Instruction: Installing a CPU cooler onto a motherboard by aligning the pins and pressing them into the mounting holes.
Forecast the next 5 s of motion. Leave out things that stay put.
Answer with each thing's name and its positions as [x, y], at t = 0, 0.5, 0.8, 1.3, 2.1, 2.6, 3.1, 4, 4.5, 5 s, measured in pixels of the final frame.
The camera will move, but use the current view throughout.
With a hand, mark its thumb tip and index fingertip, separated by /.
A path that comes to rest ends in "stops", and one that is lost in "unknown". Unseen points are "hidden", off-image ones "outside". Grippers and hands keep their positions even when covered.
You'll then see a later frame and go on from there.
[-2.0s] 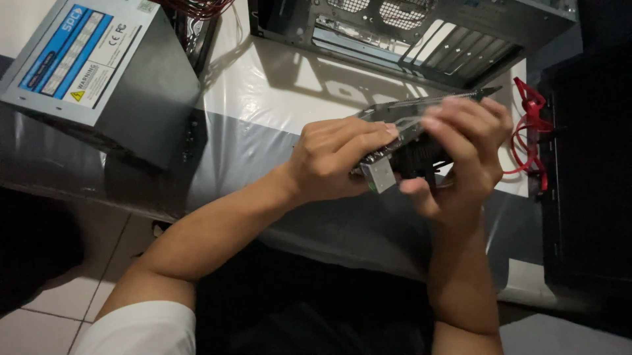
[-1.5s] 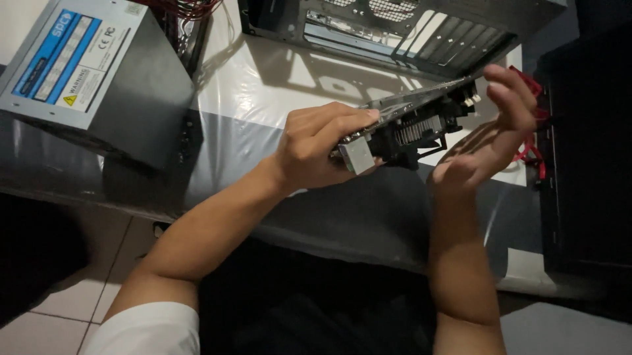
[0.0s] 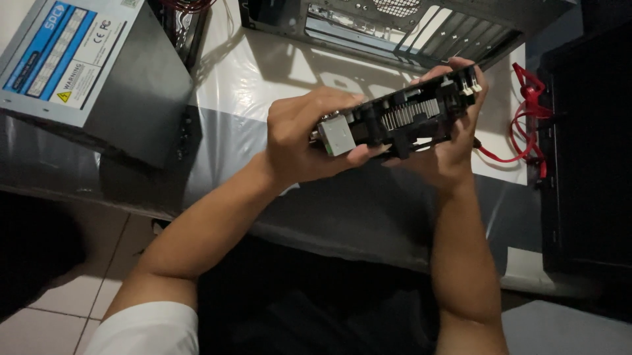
black motherboard with CPU cooler: [399, 110] [398, 114] [405, 124] [393, 114] [403, 116] [404, 114] [402, 115] [410, 104] [407, 124] [394, 114]
left hand: [370, 145]/[356, 103] [370, 146]/[359, 105] [372, 169]/[365, 119] [363, 181]/[365, 146] [357, 135]/[357, 108] [358, 123]/[357, 96] [377, 146]/[353, 99] [382, 186]/[357, 148] [371, 180]/[344, 109] [373, 175]/[344, 86]
right hand: [390, 151]/[450, 64] [387, 158]/[449, 68] [404, 153]/[475, 73] [512, 125]/[482, 88] [388, 155]/[486, 71] [388, 146]/[481, 67] [387, 152]/[479, 70] [513, 127]/[511, 95] [506, 111]/[486, 91] [382, 160]/[465, 70]

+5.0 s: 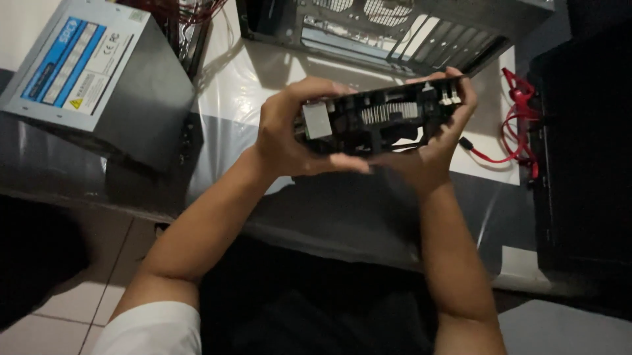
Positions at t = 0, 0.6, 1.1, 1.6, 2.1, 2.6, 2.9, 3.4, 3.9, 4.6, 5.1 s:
black motherboard with CPU cooler: [383, 114] [383, 107] [388, 110] [390, 109] [391, 104] [391, 108] [390, 108] [392, 108] [377, 127] [373, 155] [370, 158]
left hand: [365, 172]/[334, 89] [369, 144]/[344, 89] [376, 143]/[357, 89] [375, 137]/[364, 86] [380, 145]/[375, 92] [379, 147]/[376, 94] [377, 142]/[373, 98] [378, 141]/[373, 98] [326, 148]/[380, 131] [338, 176]/[357, 131] [336, 183]/[355, 136]
right hand: [374, 159]/[449, 73] [403, 142]/[475, 66] [425, 108]/[421, 103] [443, 108]/[434, 102] [443, 105]/[434, 92] [446, 107]/[437, 94] [440, 107]/[436, 91] [444, 104]/[464, 79] [429, 143]/[428, 123] [423, 165]/[430, 134] [421, 166]/[424, 148]

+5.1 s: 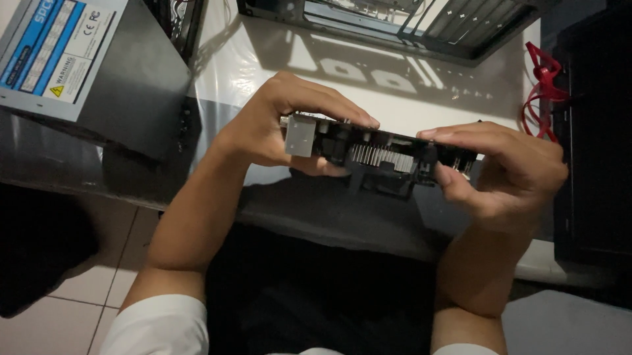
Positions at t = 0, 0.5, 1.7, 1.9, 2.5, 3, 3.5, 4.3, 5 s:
black motherboard with CPU cooler: [379, 150] [380, 143] [361, 125] [357, 123] [366, 112] [357, 111] [358, 106] [365, 93] [372, 78]
left hand: [342, 178]/[363, 126] [346, 167]/[367, 118] [377, 150]/[375, 98] [370, 152]/[366, 101] [391, 152]/[374, 118] [364, 162]/[374, 134] [372, 149]/[377, 124] [381, 129]/[375, 102] [377, 115]/[367, 81]
right hand: [436, 159]/[440, 139] [439, 152]/[444, 131] [404, 141]/[412, 121] [392, 141]/[402, 122] [408, 140]/[411, 126] [388, 154]/[389, 140] [397, 149]/[409, 127] [378, 145]/[402, 134] [406, 127]/[411, 112]

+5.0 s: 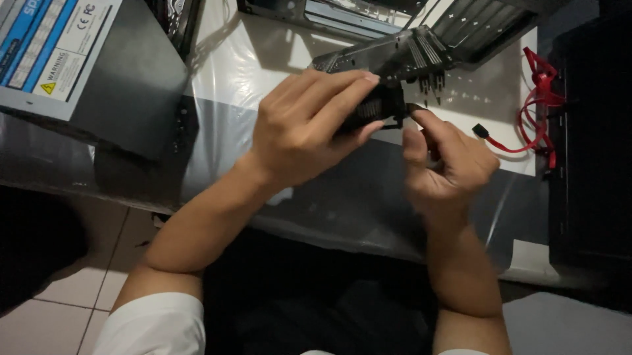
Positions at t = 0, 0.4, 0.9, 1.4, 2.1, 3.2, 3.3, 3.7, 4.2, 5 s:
black motherboard with CPU cooler: [377, 79] [379, 79] [354, 65] [401, 102] [396, 98] [370, 97] [366, 95] [375, 99] stops
left hand: [382, 116]/[372, 82] [390, 119]/[382, 85] [353, 91]/[332, 48] [353, 80]/[351, 56] [354, 77]/[353, 39] [361, 104]/[356, 64] [358, 104]/[350, 65] [361, 110]/[363, 52] [363, 113]/[360, 47] [362, 109]/[369, 44]
right hand: [410, 129]/[415, 114] [410, 120]/[413, 120] [494, 136]/[508, 114] [467, 88]/[479, 68] [443, 95]/[461, 57] [374, 68]/[386, 79] [373, 65]/[381, 75] [390, 57]/[391, 60] [390, 61]/[390, 69] [379, 70]/[390, 62]

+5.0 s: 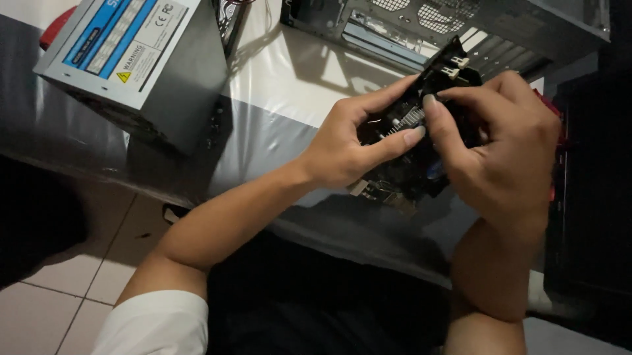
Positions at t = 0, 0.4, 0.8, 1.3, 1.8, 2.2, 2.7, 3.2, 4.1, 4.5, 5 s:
black motherboard with CPU cooler: [420, 128] [424, 131] [425, 131] [428, 132] [415, 125] [408, 133] [406, 141] [405, 147] [432, 142] [430, 139] [423, 131]
left hand: [415, 133]/[424, 76] [418, 136]/[428, 75] [418, 143]/[429, 76] [418, 145]/[427, 78] [415, 131]/[421, 74] [400, 115]/[413, 83] [399, 112]/[403, 101] [403, 123]/[404, 108] [394, 114]/[392, 100] [385, 107]/[390, 90] [384, 100]/[391, 89]
right hand: [431, 100]/[440, 94] [442, 100]/[445, 100] [446, 100]/[447, 100] [447, 97]/[446, 96] [469, 68]/[438, 86] [472, 68]/[464, 80] [439, 88]/[426, 97] [410, 116]/[423, 110] [415, 102]/[410, 91] [400, 95]/[413, 103] [391, 95]/[416, 107]

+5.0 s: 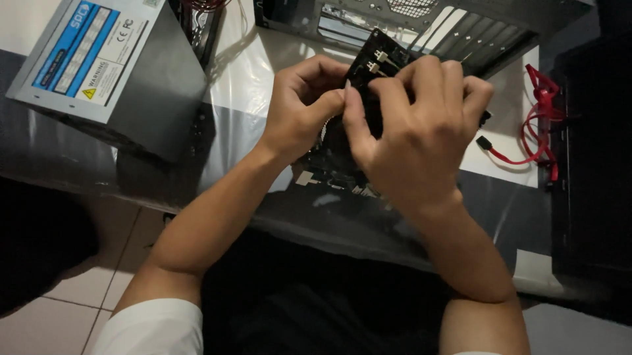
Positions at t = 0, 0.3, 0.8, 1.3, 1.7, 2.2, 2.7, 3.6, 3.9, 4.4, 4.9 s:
black motherboard with CPU cooler: [390, 118] [390, 118] [387, 115] [387, 116] [386, 116] [384, 116] [398, 116] [403, 107] [399, 103] [430, 116] [414, 117]
left hand: [350, 90]/[356, 79] [353, 89]/[363, 73] [351, 85]/[356, 69] [349, 85]/[353, 73] [348, 84]/[353, 72] [354, 89]/[362, 71] [372, 117]/[386, 67] [375, 146]/[352, 84] [369, 138]/[349, 76] [418, 139]/[417, 75] [397, 171]/[398, 124]
right hand: [349, 85]/[377, 94] [352, 83]/[380, 89] [349, 79]/[375, 83] [349, 83]/[370, 91] [349, 79]/[366, 87] [381, 101]/[422, 2] [398, 139]/[426, 46] [417, 162]/[454, 59] [404, 151]/[452, 65] [426, 164]/[498, 108] [403, 181]/[457, 168]

